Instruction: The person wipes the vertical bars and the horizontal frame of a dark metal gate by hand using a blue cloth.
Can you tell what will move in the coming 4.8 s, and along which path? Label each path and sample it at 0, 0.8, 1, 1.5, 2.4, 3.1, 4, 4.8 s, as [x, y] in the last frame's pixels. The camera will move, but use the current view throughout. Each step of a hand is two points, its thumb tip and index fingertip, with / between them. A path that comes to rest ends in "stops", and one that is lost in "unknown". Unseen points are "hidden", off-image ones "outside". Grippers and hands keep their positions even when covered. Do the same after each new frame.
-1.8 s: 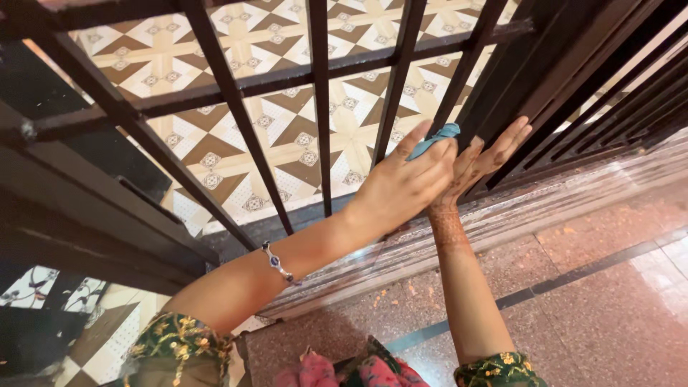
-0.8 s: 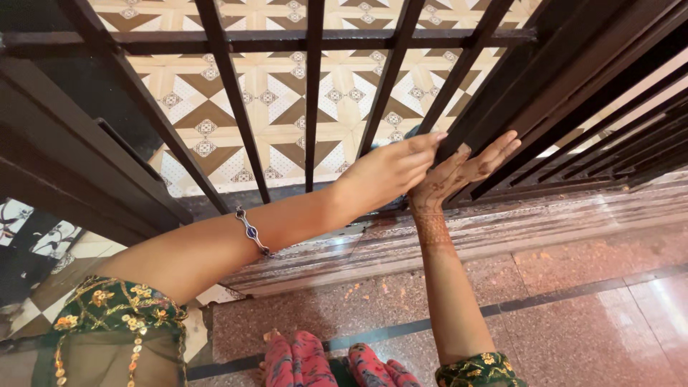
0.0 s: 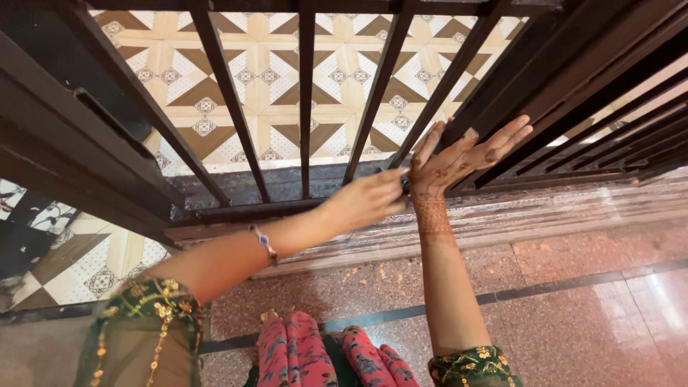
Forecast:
blue cloth: [402, 181] [367, 192] [364, 201] [331, 194] hidden [396, 192] [394, 184] [300, 181]
left hand: [376, 204]/[399, 197] [363, 201]/[368, 176] [360, 207]/[368, 193] [333, 201]/[340, 178] [371, 201]/[370, 191] [400, 198]/[392, 169] [402, 188]/[398, 170] [331, 195]/[322, 176]
right hand: [447, 122]/[493, 127] [436, 122]/[470, 110] [434, 124]/[468, 112] [436, 122]/[472, 115] [453, 117]/[493, 113] [459, 121]/[498, 115] [443, 123]/[484, 112] [397, 136]/[458, 120]

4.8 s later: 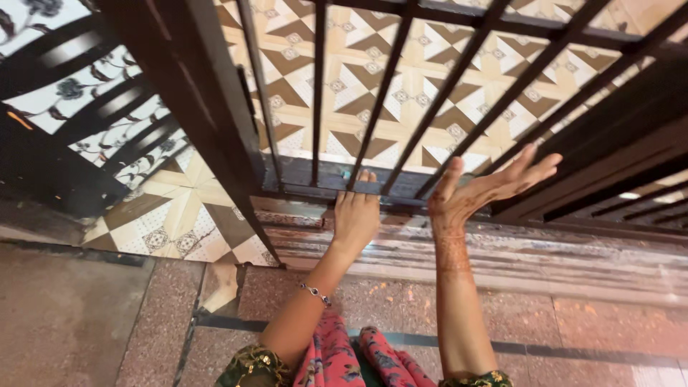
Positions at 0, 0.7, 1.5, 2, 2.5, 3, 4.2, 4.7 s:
blue cloth: [348, 177] [320, 202] [272, 200] [255, 212] [279, 101] [222, 89] [297, 135] [295, 175]
left hand: [376, 198]/[371, 177] [316, 202]/[314, 186] [264, 197]/[263, 185] [245, 205]/[249, 192] [273, 112]/[239, 71] [225, 129]/[193, 87] [301, 139]/[287, 112] [300, 182]/[287, 158]
right hand: [462, 156]/[534, 154] [461, 158]/[467, 150] [444, 167]/[486, 148] [431, 176]/[481, 153] [436, 151]/[515, 157] [439, 148]/[518, 162] [436, 152]/[516, 171] [434, 151]/[515, 171]

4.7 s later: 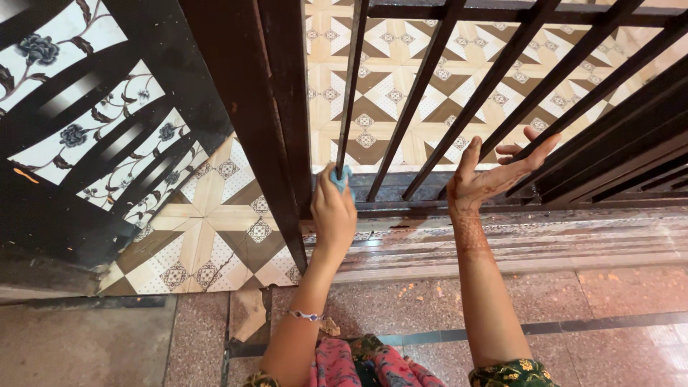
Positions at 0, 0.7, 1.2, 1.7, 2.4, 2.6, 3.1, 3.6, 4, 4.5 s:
blue cloth: [341, 178] [367, 179] [442, 92] [426, 125] [397, 173] [388, 186] [430, 181] [486, 90] [431, 162] [402, 189]
left hand: [345, 185]/[332, 163] [374, 186]/[353, 157] [448, 75]/[448, 63] [425, 118]/[422, 106] [395, 167]/[391, 158] [388, 181]/[381, 169] [435, 176]/[418, 155] [481, 91]/[490, 76] [428, 159]/[428, 155] [403, 182]/[401, 176]
right hand: [477, 135]/[558, 141] [476, 137]/[559, 144] [479, 134]/[566, 141] [479, 135]/[565, 141] [477, 134]/[559, 141] [475, 136]/[556, 140] [467, 136]/[549, 139] [460, 151]/[542, 146] [444, 152]/[539, 145] [441, 150]/[523, 143]

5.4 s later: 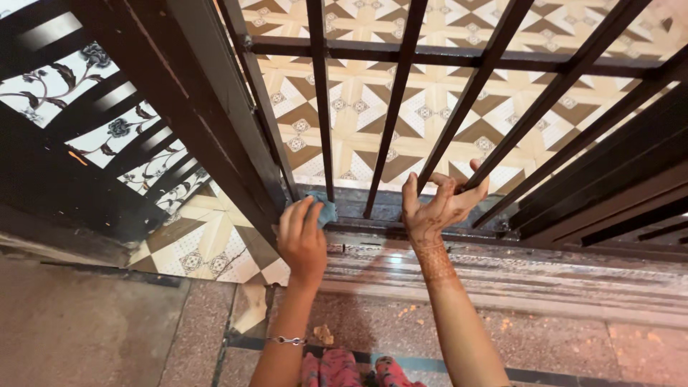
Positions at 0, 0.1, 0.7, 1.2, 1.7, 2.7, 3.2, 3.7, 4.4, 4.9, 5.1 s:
blue cloth: [319, 210] [320, 212] [330, 206] [359, 211] [364, 210] [364, 214] [385, 223] [403, 225] [404, 227] [412, 242] [431, 248]
left hand: [311, 224]/[316, 203] [320, 226]/[319, 204] [323, 222]/[326, 196] [347, 227]/[358, 207] [358, 221]/[365, 197] [387, 221]/[391, 199] [387, 239]/[399, 213] [406, 240]/[415, 210] [407, 240]/[416, 210] [408, 255]/[417, 225] [415, 257]/[428, 228]
right hand: [412, 169]/[435, 175] [411, 171]/[433, 177] [417, 168]/[437, 177] [416, 166]/[438, 174] [415, 166]/[433, 172] [406, 165]/[425, 173] [414, 178]/[438, 182] [468, 190]/[477, 180] [467, 199]/[472, 188] [433, 268]/[434, 225] [416, 263]/[427, 235]

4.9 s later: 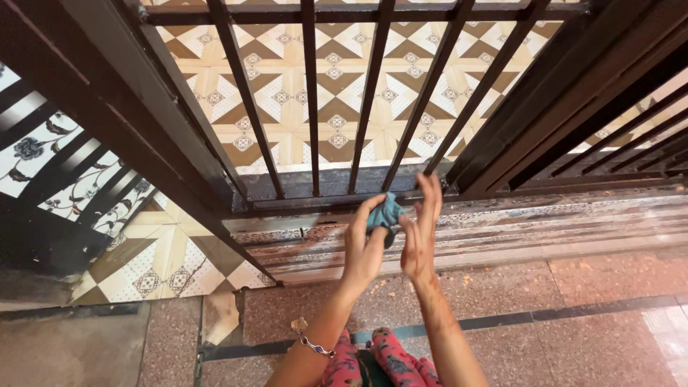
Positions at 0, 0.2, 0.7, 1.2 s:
blue cloth: [385, 214] [404, 213] [389, 209] [403, 205]
left hand: [383, 227]/[386, 198] [391, 224]/[399, 196] [406, 172]/[416, 147] [396, 169]/[409, 148]
right hand: [410, 229]/[404, 190] [393, 230]/[398, 203] [385, 207]/[392, 188] [386, 210]/[384, 191]

